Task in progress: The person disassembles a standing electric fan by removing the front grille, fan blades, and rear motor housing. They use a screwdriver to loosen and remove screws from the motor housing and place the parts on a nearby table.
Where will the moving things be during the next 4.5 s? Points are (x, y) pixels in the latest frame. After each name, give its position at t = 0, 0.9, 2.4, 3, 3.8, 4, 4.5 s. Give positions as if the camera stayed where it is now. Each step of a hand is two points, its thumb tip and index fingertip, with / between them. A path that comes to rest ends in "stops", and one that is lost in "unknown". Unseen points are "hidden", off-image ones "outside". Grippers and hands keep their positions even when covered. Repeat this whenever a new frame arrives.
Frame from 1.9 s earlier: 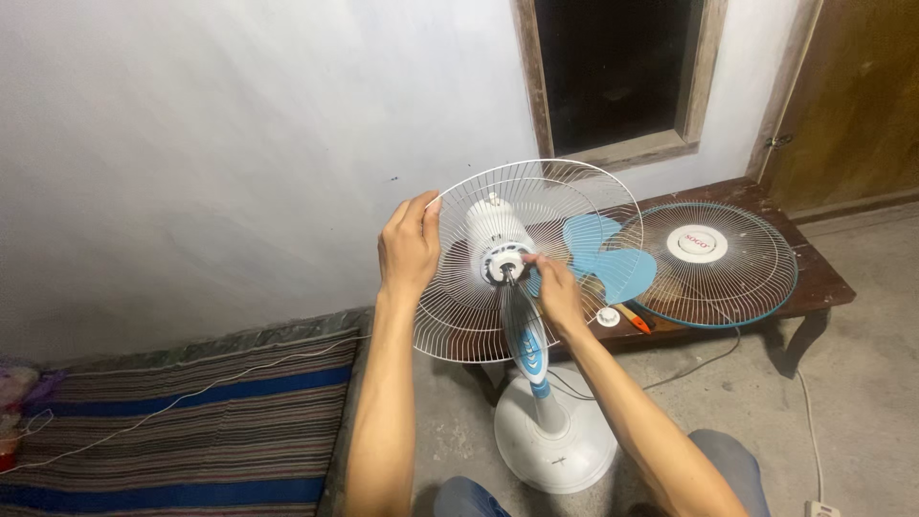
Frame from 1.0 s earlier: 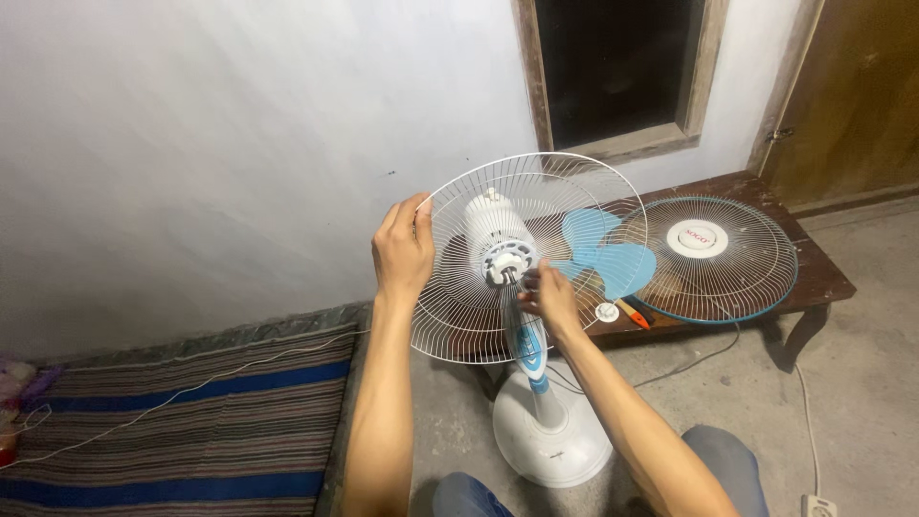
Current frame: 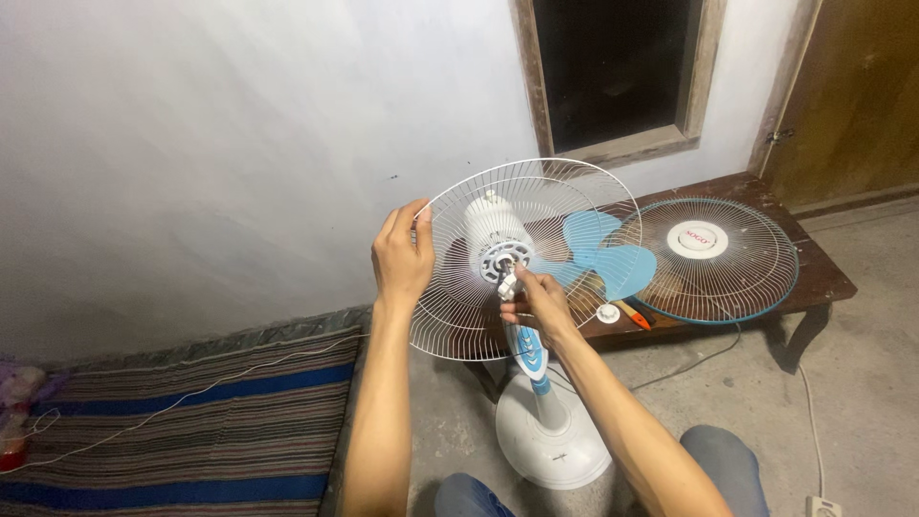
white plastic lock nut: (508, 286) (553, 303) (688, 323) (635, 318) (617, 309) stops
left hand: (425, 210)/(424, 202) (407, 253)/(374, 227) (658, 341)/(661, 340) (638, 356)/(634, 354) (641, 342)/(618, 322) (652, 349)/(632, 330) (624, 382)/(625, 370)
right hand: (520, 266)/(526, 285) (565, 286)/(564, 302) (692, 336)/(692, 332) (639, 333)/(640, 331) (641, 321)/(643, 330) (647, 322)/(644, 328) (685, 309)/(679, 311)

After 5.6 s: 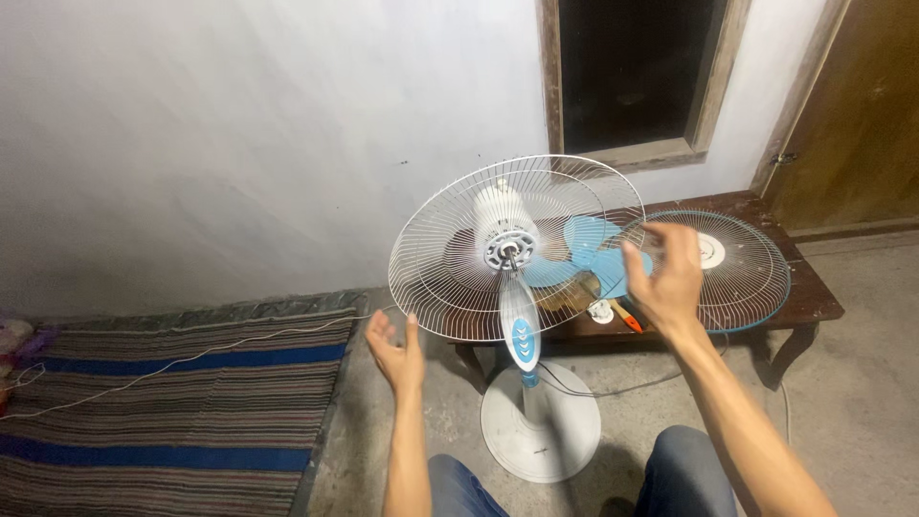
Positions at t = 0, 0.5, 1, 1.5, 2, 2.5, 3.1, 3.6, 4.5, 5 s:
white wire rear fan grille: (511, 248) (517, 248) (519, 249) (521, 254) (530, 289) (627, 283) (763, 282) (807, 295) (723, 356) (713, 340)
left hand: (415, 318)/(381, 313) (514, 348)/(517, 353) (524, 348)/(524, 339) (523, 352)/(527, 345) (520, 401)/(524, 392) (589, 414)/(595, 395) (648, 409)/(662, 395) (679, 402)/(693, 391) (564, 356)/(603, 378) (579, 369)/(601, 380)
right hand: (626, 246)/(645, 227) (529, 178)/(531, 147) (549, 168)/(546, 157) (549, 165)/(541, 158) (582, 173)/(576, 167) (751, 121)/(741, 115) outside outside (812, 343)/(806, 325) (790, 361)/(795, 302)

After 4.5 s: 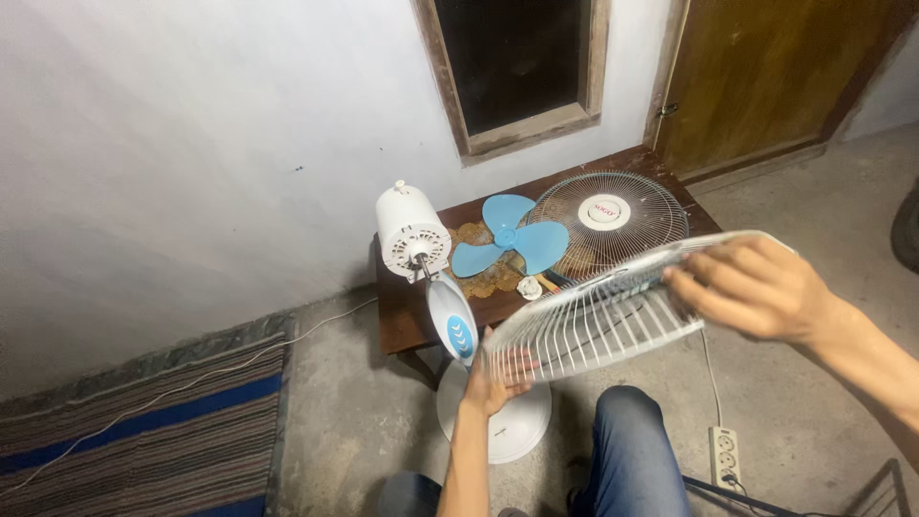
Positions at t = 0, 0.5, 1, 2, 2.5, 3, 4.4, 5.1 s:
white wire rear fan grille: (617, 306) (608, 293) (587, 269) (611, 246) (616, 246) (608, 215) (629, 200) (602, 213)
blue three-blade fan propeller: (505, 238) (505, 238) (505, 238) (505, 238) (505, 238) (505, 238) (487, 228) (478, 229)
left hand: (484, 334)/(525, 346) (503, 342)/(525, 347) (492, 338)/(512, 334) (525, 318)/(519, 312) (536, 318)/(536, 315) (526, 271)/(531, 274) (522, 263)/(513, 260) (509, 262)/(508, 255)
right hand: (679, 283)/(672, 268) (663, 304)/(659, 249) (741, 245)/(730, 194) (756, 267)/(738, 276) (745, 271)/(731, 277) (709, 243)/(702, 251) (728, 256)/(706, 250) (696, 255)/(678, 255)

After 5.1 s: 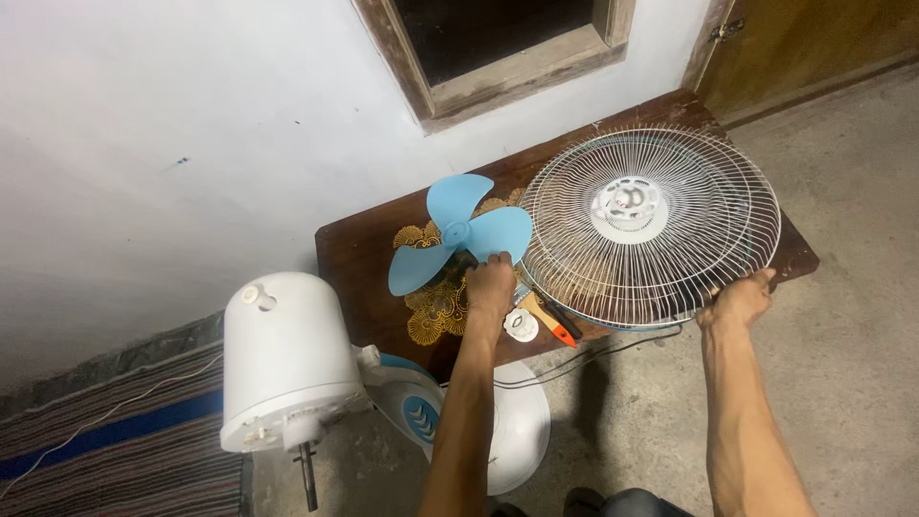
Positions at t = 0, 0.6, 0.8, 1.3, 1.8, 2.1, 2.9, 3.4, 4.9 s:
left hand: (502, 274)/(501, 263) (509, 278)/(510, 265) (510, 279)/(511, 265) (530, 285)/(530, 257) (595, 396)/(587, 355) (460, 499)/(458, 459) (249, 306)/(265, 287) (264, 290)/(289, 267) (259, 312)/(223, 278)
right hand: (771, 271)/(744, 268) (736, 271)/(724, 281) (729, 274)/(720, 282) (737, 266)/(758, 258) (636, 295)/(651, 265) (516, 319)/(521, 294) (306, 456)/(354, 446) (322, 463)/(347, 441) (326, 415)/(336, 373)

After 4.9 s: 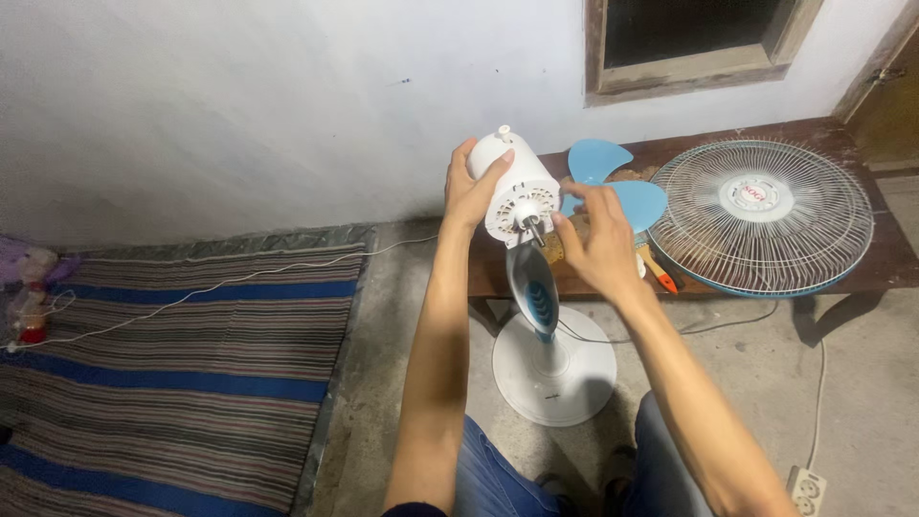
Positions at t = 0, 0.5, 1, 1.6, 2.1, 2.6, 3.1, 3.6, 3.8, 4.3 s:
left hand: (509, 157)/(471, 142) (512, 162)/(479, 143) (480, 236)/(483, 228) (508, 232)/(514, 248) (507, 234)/(513, 254) (558, 284)/(557, 291) (654, 306)/(646, 299) (653, 308)/(645, 299) (656, 306)/(648, 295) (653, 300)/(644, 288)
right hand: (555, 218)/(567, 195) (537, 211)/(567, 196) (549, 230)/(558, 221) (536, 224)/(547, 235) (536, 226)/(552, 239) (595, 250)/(599, 251) (683, 298)/(683, 290) (684, 299)/(683, 295) (678, 298)/(678, 294) (683, 292)/(688, 287)

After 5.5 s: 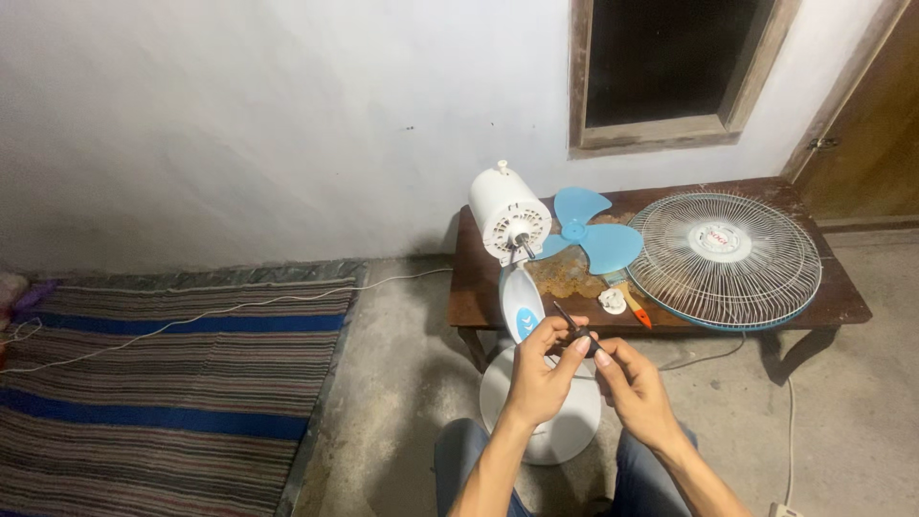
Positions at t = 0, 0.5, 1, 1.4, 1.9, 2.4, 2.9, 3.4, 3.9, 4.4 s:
black-handled screwdriver: (580, 333) (613, 259) (606, 262) (602, 261) (598, 264) (569, 248) (565, 243) (557, 241) (552, 236) (557, 242)
left hand: (585, 342)/(584, 323) (490, 182)/(466, 165) (520, 174)/(484, 157) (520, 179)/(492, 163) stops
right hand: (599, 357)/(587, 360) (611, 269)/(617, 259) (607, 272)/(608, 260) (602, 270)/(602, 254) (597, 273)/(600, 256) (570, 258)/(574, 240) (564, 258)/(569, 239) (563, 250)/(560, 247) (551, 252)/(559, 235) (555, 256)/(563, 244)

